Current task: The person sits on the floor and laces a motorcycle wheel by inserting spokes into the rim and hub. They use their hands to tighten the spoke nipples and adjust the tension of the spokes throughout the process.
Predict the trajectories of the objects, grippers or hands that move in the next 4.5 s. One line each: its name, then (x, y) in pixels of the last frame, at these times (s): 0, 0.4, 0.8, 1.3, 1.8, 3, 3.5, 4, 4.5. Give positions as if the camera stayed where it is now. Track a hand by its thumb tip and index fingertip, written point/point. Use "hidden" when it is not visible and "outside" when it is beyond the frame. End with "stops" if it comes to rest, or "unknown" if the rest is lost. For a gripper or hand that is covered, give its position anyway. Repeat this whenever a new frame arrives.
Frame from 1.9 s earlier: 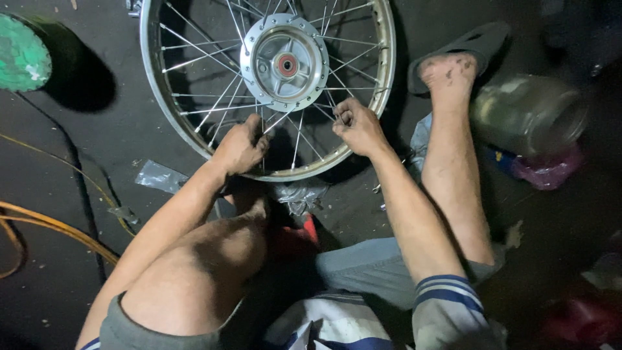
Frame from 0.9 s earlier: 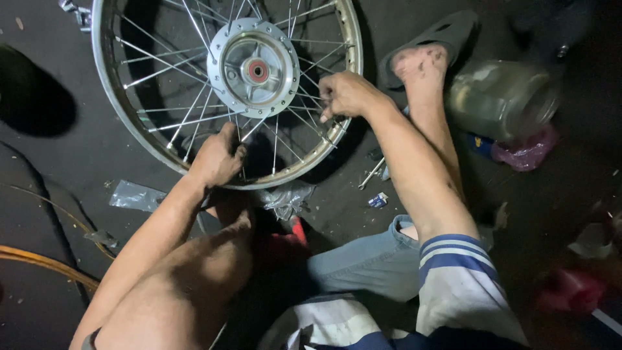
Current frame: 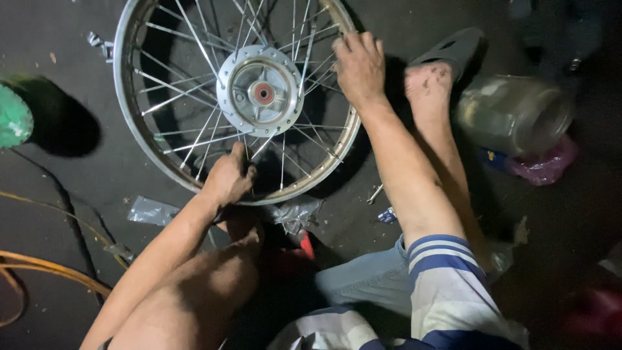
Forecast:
spoked motorcycle wheel: (259, 92) (262, 93) (261, 93) (262, 92) (263, 94) (264, 93) (262, 92) (265, 95) (276, 90)
left hand: (252, 168)/(242, 158) (252, 168)/(242, 157) (251, 169)/(242, 158) (254, 171)/(244, 160) (254, 170)/(244, 158) (255, 169)/(245, 157) (255, 169)/(245, 157) (254, 169)/(245, 157) (227, 166)/(224, 144)
right hand: (337, 64)/(339, 41) (344, 64)/(330, 42) (342, 60)/(332, 27) (349, 65)/(340, 46) (349, 73)/(349, 57) (318, 142)/(323, 139) (318, 142)/(322, 140) (312, 122)/(313, 119) (313, 138)/(307, 139)

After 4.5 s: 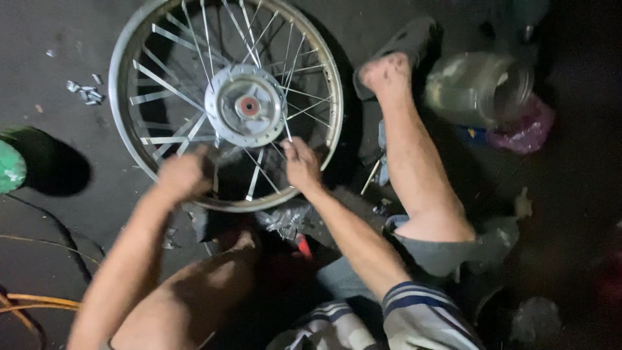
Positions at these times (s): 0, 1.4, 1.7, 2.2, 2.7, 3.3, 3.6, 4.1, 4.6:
left hand: (211, 182)/(206, 162) (190, 156)/(190, 132) (190, 156)/(190, 134) (195, 158)/(193, 130) (192, 159)/(192, 130) (197, 162)/(189, 158) (205, 177)/(197, 173) stops
right hand: (287, 143)/(283, 145) (268, 145)/(274, 134) (262, 141)/(270, 138) (275, 155)/(277, 157) (307, 79)/(309, 80) (263, 159)/(265, 153) (276, 171)/(279, 164) (299, 132)/(309, 119) (257, 163)/(261, 171)

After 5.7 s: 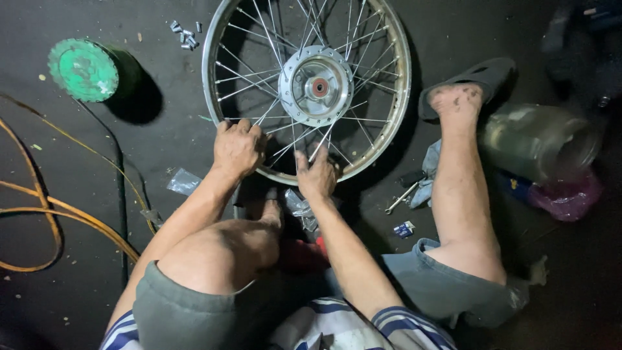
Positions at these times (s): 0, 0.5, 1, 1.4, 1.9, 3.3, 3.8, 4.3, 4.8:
spoked motorcycle wheel: (317, 87) (273, 64) (271, 62) (272, 64) (304, 71) (323, 83) (321, 85) stops
small metal spoke nipple: hidden hidden hidden hidden hidden (219, 149) (235, 156) (235, 157) hidden
left hand: (261, 144)/(256, 137) (266, 149)/(258, 159) (270, 152)/(261, 147) (216, 165)/(215, 174) (231, 143)/(219, 129) (209, 140)/(217, 143) (241, 152)/(241, 153) (242, 150)/(243, 156) (238, 155)/(238, 156)
right hand: (299, 153)/(317, 147) (337, 106)/(334, 102) (263, 133)/(261, 126) (257, 144)/(264, 147) (264, 134)/(263, 133) (273, 131)/(274, 132) (268, 134)/(269, 137) stops

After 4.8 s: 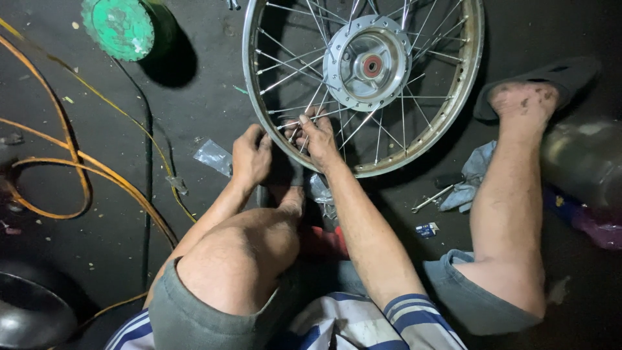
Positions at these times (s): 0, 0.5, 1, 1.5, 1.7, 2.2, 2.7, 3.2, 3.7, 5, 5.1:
spoked motorcycle wheel: (369, 65) (371, 66) (369, 65) (368, 65) (366, 64) (368, 65) (365, 66) (370, 67) (361, 58) stops
left hand: (271, 133)/(271, 133) (286, 126)/(287, 120) (287, 121)/(292, 111) (284, 122)/(291, 113) (281, 122)/(289, 112) (282, 124)/(293, 112) (285, 125)/(291, 114) (260, 92)/(272, 74) outside (283, 143)/(282, 146) (281, 142)/(282, 146)
right hand: (302, 113)/(306, 112) (302, 119)/(302, 118) (298, 119)/(301, 121) (298, 121)/(298, 119) (300, 123)/(297, 118) (298, 118)/(299, 114) (316, 113)/(313, 115) (303, 131)/(306, 127) (286, 113)/(288, 111) (279, 123)/(285, 116) (279, 128)/(288, 116)

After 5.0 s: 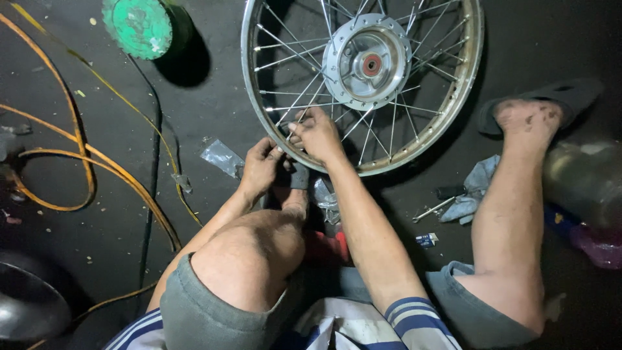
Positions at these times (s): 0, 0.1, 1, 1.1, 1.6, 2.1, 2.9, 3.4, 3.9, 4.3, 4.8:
spoked motorcycle wheel: (369, 64) (370, 61) (369, 61) (369, 62) (369, 60) (369, 57) (369, 62) (374, 71) (378, 80) stops
small metal spoke nipple: hidden hidden hidden hidden hidden hidden hidden hidden hidden (260, 129) (281, 148)
left hand: (290, 146)/(289, 148) (288, 144)/(288, 149) (286, 147)/(285, 149) (285, 147)/(285, 148) (271, 130)/(270, 127) (346, 104)/(347, 100) (299, 128)/(303, 132) (280, 123)/(270, 125) (235, 5)/outside (253, 109)/(251, 110) (288, 148)/(286, 144)
right hand: (286, 125)/(293, 118) (287, 130)/(295, 119) (280, 131)/(298, 117) (282, 131)/(300, 116) (297, 138)/(303, 119) (364, 128)/(356, 128) (332, 131)/(334, 129) (315, 132)/(315, 134) (312, 131)/(320, 129) (308, 129)/(307, 125) (307, 129)/(307, 123)

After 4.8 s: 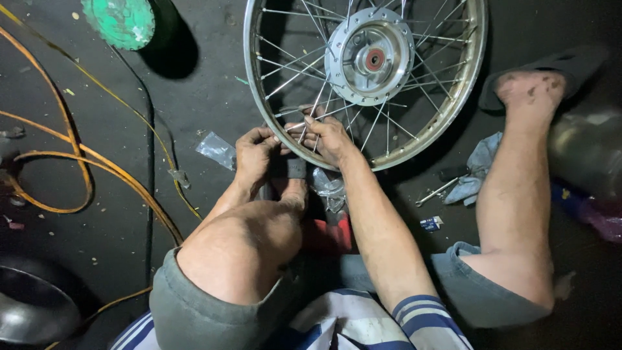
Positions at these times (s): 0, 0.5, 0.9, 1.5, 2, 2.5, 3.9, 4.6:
spoked motorcycle wheel: (372, 58) (372, 60) (372, 60) (370, 61) (370, 60) (370, 62) (361, 55) (361, 51)
left hand: (285, 138)/(282, 134) (278, 136)/(276, 138) (275, 141)/(278, 137) (292, 125)/(297, 113) (290, 127)/(298, 115) (295, 122)/(300, 116) (276, 170)/(287, 135) (276, 155)/(270, 137)
right hand: (302, 117)/(301, 111) (300, 118)/(297, 111) (298, 120)/(298, 113) (294, 129)/(298, 114) (311, 123)/(312, 106) (308, 130)/(315, 116) (296, 115)/(298, 113) (297, 113)/(296, 112)

